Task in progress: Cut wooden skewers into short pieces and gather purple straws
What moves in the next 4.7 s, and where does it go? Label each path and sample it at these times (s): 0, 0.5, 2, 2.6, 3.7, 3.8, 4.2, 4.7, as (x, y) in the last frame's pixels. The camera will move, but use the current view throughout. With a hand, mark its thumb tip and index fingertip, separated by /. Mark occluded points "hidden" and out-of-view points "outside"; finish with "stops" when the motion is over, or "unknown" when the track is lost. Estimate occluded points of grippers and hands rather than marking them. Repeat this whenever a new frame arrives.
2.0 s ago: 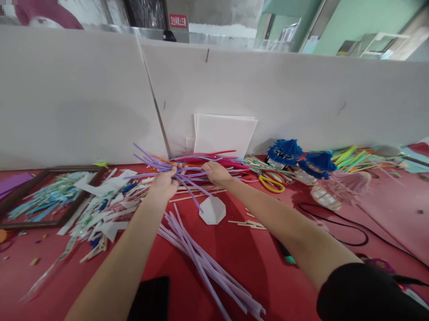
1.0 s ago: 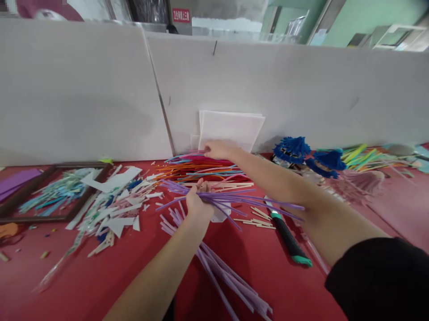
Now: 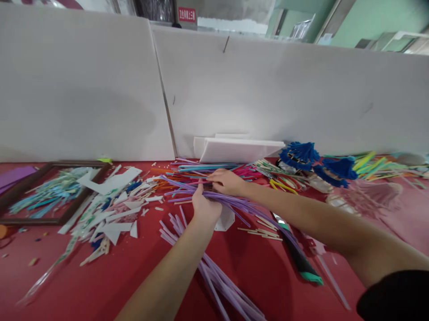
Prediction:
stack of white foam boards: (240, 150) (234, 137) (240, 142) stops
single purple straw: hidden hidden hidden hidden (206, 162) (207, 160) (205, 141) (212, 183)
right hand: (213, 181)/(206, 180) (218, 162)/(214, 150) (204, 171)/(202, 173) (195, 172)/(197, 171) (205, 167)/(202, 165) (206, 165)/(202, 163) (205, 144)/(203, 146) (205, 183)/(203, 184)

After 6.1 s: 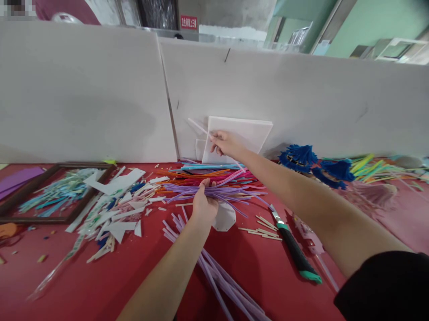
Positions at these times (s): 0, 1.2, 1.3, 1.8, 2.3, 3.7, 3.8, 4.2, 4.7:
single light purple straw: (221, 146) (214, 256) (214, 256) (228, 204) (248, 145) hidden hidden hidden hidden
single purple straw: hidden hidden hidden hidden hidden hidden hidden (203, 167) (198, 146)
left hand: (204, 183)/(205, 180) (201, 175)/(205, 169) (202, 175)/(206, 170) (205, 175)/(210, 169) (202, 178)/(206, 170) (199, 181)/(198, 176) stops
right hand: (211, 137)/(209, 142) (207, 251)/(217, 251) (209, 249)/(216, 249) (224, 210)/(227, 216) (244, 146)/(238, 137) (201, 171)/(200, 166) (201, 172)/(200, 167) (199, 171)/(199, 167) (200, 150)/(197, 148)

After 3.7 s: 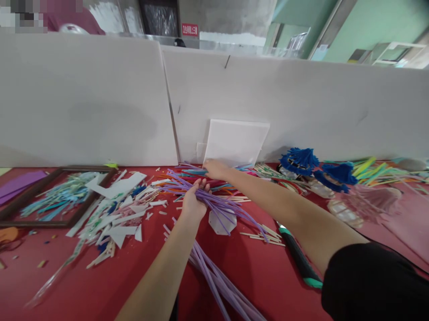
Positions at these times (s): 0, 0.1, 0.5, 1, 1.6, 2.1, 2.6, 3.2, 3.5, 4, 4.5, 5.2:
bunch of dark purple straws: (204, 197) (204, 197) (204, 198) (205, 196) (204, 194) (203, 194) (203, 201) (204, 199) (204, 199) (202, 190) (193, 189) (203, 236)
single purple straw: hidden hidden (204, 170) (200, 150) (201, 186) hidden hidden hidden hidden hidden hidden hidden
single purple straw: hidden hidden hidden hidden hidden hidden (199, 166) (201, 164) (203, 152) (193, 174) hidden hidden
left hand: (200, 184)/(199, 180) (199, 184)/(199, 180) (199, 186)/(199, 182) (199, 186)/(198, 181) (190, 176)/(194, 177) (190, 177)/(193, 183) (188, 180)/(192, 184) (189, 182)/(192, 185) (189, 182)/(192, 186) (197, 176)/(198, 175) (178, 170)/(184, 189) (165, 188)/(163, 200)
right hand: (202, 175)/(201, 170) (202, 176)/(201, 170) (200, 175)/(200, 170) (201, 154)/(199, 152) (199, 183)/(199, 182) (209, 163)/(207, 162) (194, 171)/(195, 166) (198, 169)/(196, 165) (201, 157)/(195, 159) (183, 169)/(187, 176) (206, 200)/(201, 193) (245, 265)/(244, 271)

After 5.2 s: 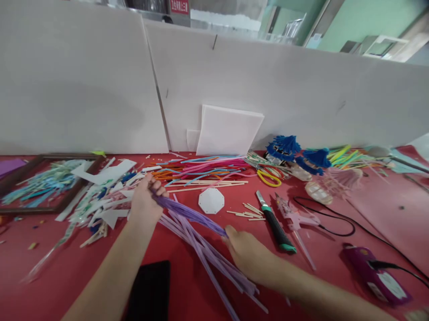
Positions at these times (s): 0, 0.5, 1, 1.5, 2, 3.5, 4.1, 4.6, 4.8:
bunch of dark purple straws: (191, 215) (217, 237) (217, 228) (217, 229) (218, 228) (221, 236) stops
bunch of light purple straws: (204, 251) (205, 255) (202, 251) (202, 254) (191, 259) (187, 257) stops
small bunch of pale lilac straws: hidden hidden hidden hidden hidden hidden (211, 147) (205, 155) (203, 158)
left hand: (152, 172)/(152, 183) (213, 274)/(213, 248) (210, 273)/(212, 246) (211, 277)/(209, 252) (213, 280)/(201, 246) (205, 173)/(192, 156) (206, 172)/(199, 161) (204, 182)/(200, 166) (204, 183)/(200, 167)
right hand: (228, 237)/(228, 243) (232, 247)/(234, 239) (231, 235)/(226, 230) (232, 236)/(222, 231) (227, 235)/(224, 235) (202, 169)/(202, 170) (208, 147)/(204, 146) unknown

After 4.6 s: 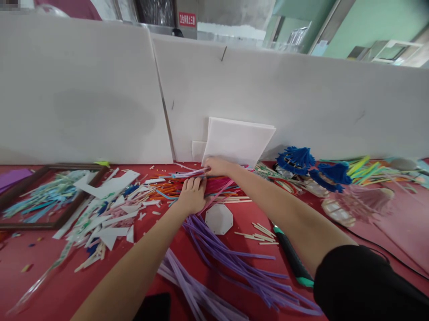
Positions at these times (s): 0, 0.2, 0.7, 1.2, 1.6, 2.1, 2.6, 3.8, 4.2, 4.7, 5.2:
small bunch of pale lilac straws: (211, 166) (209, 170) (211, 164) (209, 167) (209, 167) (211, 166) (212, 166) (254, 94) (212, 164) (209, 200) (214, 253)
single purple straw: hidden hidden hidden hidden hidden hidden hidden (234, 123) (206, 208) (211, 231) (218, 252)
left hand: (210, 196)/(206, 178) (210, 197)/(206, 179) (210, 198)/(205, 179) (208, 198)/(206, 180) (208, 199)/(207, 181) (208, 199)/(206, 181) (209, 199)/(206, 182) (196, 159)/(198, 156) (202, 140)/(212, 152) (198, 169)/(204, 177) (208, 208)/(209, 212)

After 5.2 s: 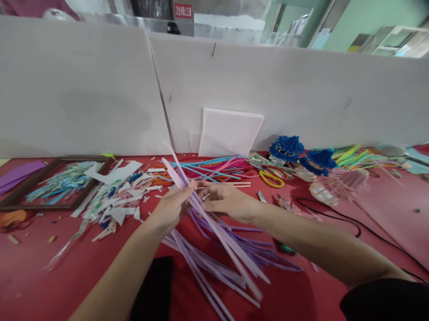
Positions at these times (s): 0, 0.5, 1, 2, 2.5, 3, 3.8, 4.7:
bunch of dark purple straws: (235, 241) (235, 241) (235, 241) (235, 241) (235, 241) (235, 241) (224, 230) (201, 231)
bunch of light purple straws: (198, 261) (198, 261) (198, 261) (198, 261) (198, 261) (197, 257) (200, 264) (202, 269)
small bunch of pale lilac straws: (204, 217) (205, 246) (203, 253) (197, 258) (194, 258) hidden hidden hidden
single purple straw: (208, 216) (216, 235) (213, 243) (221, 220) hidden hidden hidden hidden
left hand: (199, 183)/(202, 187) (195, 219)/(193, 220) (197, 229)/(195, 232) (191, 231)/(190, 236) (173, 239)/(175, 232) (150, 231)/(140, 218) (194, 260)/(204, 249) (210, 223)/(208, 220)
right hand: (200, 206)/(201, 202) (198, 228)/(202, 225) (204, 249)/(204, 247) (219, 224)/(222, 235) (212, 245)/(209, 229) (206, 266)/(200, 248) (223, 244)/(225, 220) (208, 249)/(202, 244)

